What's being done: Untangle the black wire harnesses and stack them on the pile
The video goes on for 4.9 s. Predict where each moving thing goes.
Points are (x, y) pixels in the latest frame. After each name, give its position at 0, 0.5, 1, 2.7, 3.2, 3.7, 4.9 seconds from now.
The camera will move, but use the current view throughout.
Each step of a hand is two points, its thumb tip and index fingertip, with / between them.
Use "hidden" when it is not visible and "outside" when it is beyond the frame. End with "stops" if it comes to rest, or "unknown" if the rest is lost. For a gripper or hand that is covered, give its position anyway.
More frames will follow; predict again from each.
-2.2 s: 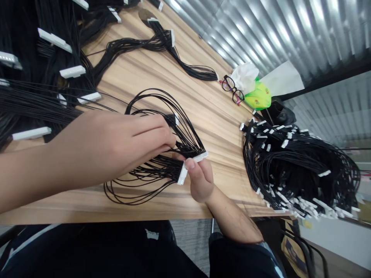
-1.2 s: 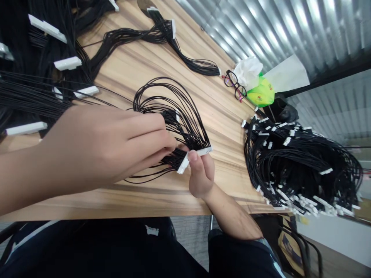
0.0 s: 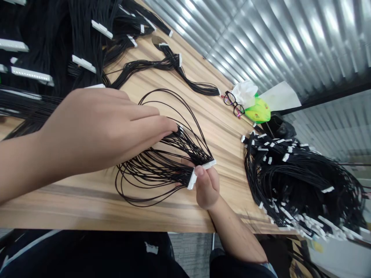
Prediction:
black wire harness with white connectors: (155, 161) (166, 138) (176, 128) (130, 200) (131, 204) (153, 177) (169, 131)
left hand: (161, 129)/(165, 127) (173, 203)/(178, 154) (171, 155)/(179, 145) (158, 166)/(173, 160) (178, 165)/(181, 169) (173, 149)/(174, 145) (178, 180)/(161, 172)
right hand: (195, 166)/(179, 168) (207, 149)/(193, 156) (206, 153)/(191, 154) (179, 187)/(175, 197) (183, 189)/(177, 203) (192, 168)/(177, 179) (189, 165)/(177, 179)

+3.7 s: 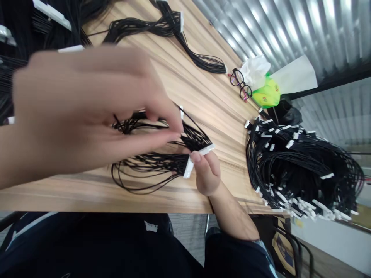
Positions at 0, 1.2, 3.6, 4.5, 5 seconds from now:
black wire harness with white connectors: (148, 161) (166, 109) (136, 170) (167, 110) (170, 111)
left hand: (169, 127)/(171, 124) (176, 164)/(158, 156) (161, 130)/(169, 123) (175, 150)/(176, 151) (177, 149)/(176, 152)
right hand: (192, 152)/(175, 163) (188, 149)/(175, 163) (192, 160)/(175, 171) (188, 153)/(179, 158) (186, 152)/(173, 159)

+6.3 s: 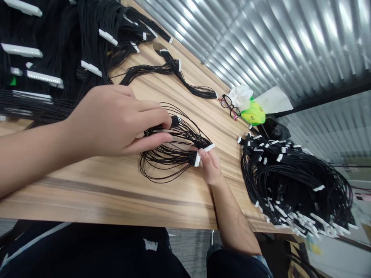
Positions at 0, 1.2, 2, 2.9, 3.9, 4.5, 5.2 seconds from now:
black wire harness with white connectors: (162, 156) (139, 187) (131, 187) (169, 129) (168, 126) (167, 139) (159, 154)
left hand: (168, 132)/(156, 126) (171, 150)/(176, 149) (170, 153)/(172, 156) (168, 150)/(175, 153) (174, 150)/(174, 150) (165, 151)/(131, 143) (168, 123)/(167, 117)
right hand: (198, 147)/(187, 155) (181, 174)/(169, 184) (172, 176)/(164, 190) (187, 154)/(174, 164) (182, 151)/(173, 163) (192, 150)/(181, 155) (194, 153)/(183, 161)

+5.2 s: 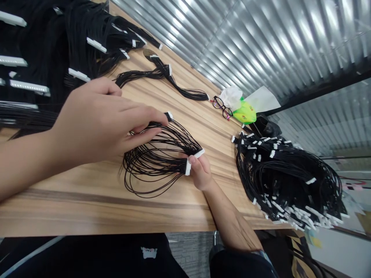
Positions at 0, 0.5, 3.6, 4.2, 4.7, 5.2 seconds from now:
black wire harness with white connectors: (154, 158) (154, 171) hidden hidden hidden hidden
black wire harness with white connectors: (41, 120) (41, 120) (161, 148) (210, 140) (217, 153) (186, 114)
left hand: (160, 127)/(159, 121) (170, 157)/(163, 155) unknown
right hand: (189, 156)/(179, 164) (179, 158)/(174, 169) (214, 169)/(207, 169) (161, 192)/(160, 182) (155, 206)/(161, 183) (140, 172)/(143, 162)

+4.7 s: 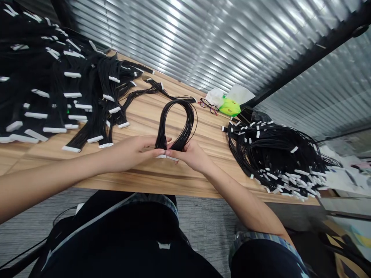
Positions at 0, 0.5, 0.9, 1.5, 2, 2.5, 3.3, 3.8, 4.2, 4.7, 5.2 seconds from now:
black wire harness with white connectors: (177, 107) (164, 94) (171, 107) (160, 110) (149, 107) (151, 105) (153, 107) (154, 106) (160, 104) (163, 103) (173, 100)
left hand: (167, 153)/(167, 152) (176, 128)/(163, 136) (173, 129)/(169, 131) (165, 138)/(176, 146) (166, 134)/(177, 135) (163, 123)/(174, 125) (163, 131)/(177, 132) unknown
right hand: (160, 156)/(163, 152) (149, 146)/(151, 144) (156, 144)/(158, 147) (163, 146)/(163, 151) (155, 140)/(161, 149) (161, 139)/(159, 154) (162, 142)/(157, 153) (163, 140)/(159, 154) (171, 137)/(166, 151) (171, 137)/(169, 153) (180, 133)/(174, 147)

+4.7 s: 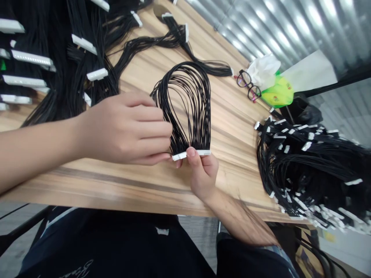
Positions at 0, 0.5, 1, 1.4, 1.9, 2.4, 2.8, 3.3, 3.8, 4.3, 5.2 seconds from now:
black wire harness with white connectors: (184, 77) (206, 72) (199, 67) (194, 70) (190, 63) (208, 61) (206, 58) (200, 71) (196, 74) (191, 74) (198, 66)
left hand: (173, 157)/(153, 151) (165, 150)/(166, 152) (165, 143)/(178, 152) (163, 141)/(172, 150) (175, 147)/(142, 148) unknown
right hand: (187, 146)/(179, 165) (202, 138)/(186, 154) (193, 152)/(179, 164) (192, 152)/(179, 165) (192, 145)/(181, 151) (204, 143)/(191, 150) (201, 145)/(190, 144) (201, 143)/(190, 144) (200, 143)/(190, 143) (192, 144)/(184, 146) (203, 136)/(190, 139)

